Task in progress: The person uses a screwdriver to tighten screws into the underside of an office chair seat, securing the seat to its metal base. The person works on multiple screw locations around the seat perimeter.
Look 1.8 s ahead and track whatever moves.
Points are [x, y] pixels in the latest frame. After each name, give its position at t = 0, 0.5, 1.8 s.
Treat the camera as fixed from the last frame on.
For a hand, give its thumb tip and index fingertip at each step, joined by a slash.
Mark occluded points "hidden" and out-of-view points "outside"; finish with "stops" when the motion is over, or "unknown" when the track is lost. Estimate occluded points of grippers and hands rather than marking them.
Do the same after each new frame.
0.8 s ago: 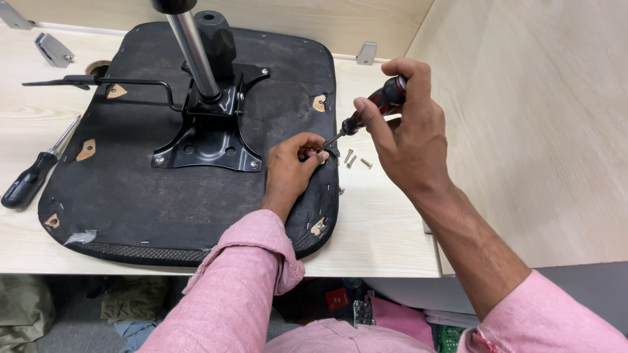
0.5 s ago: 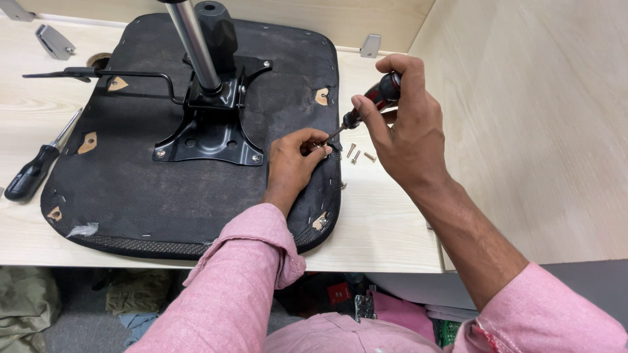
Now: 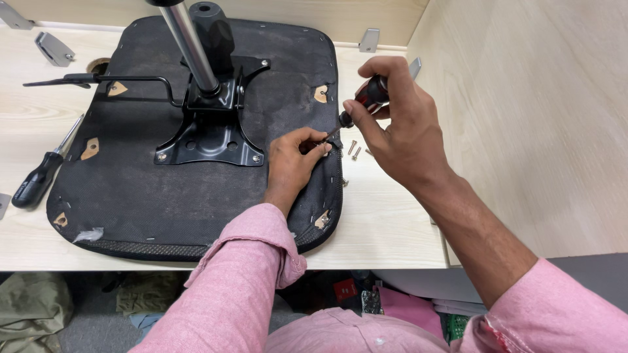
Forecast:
red and black screwdriver: [359, 106] [353, 122] [325, 84]
right hand: [348, 100]/[365, 74] [355, 133]/[343, 92] [319, 60]/[322, 33]

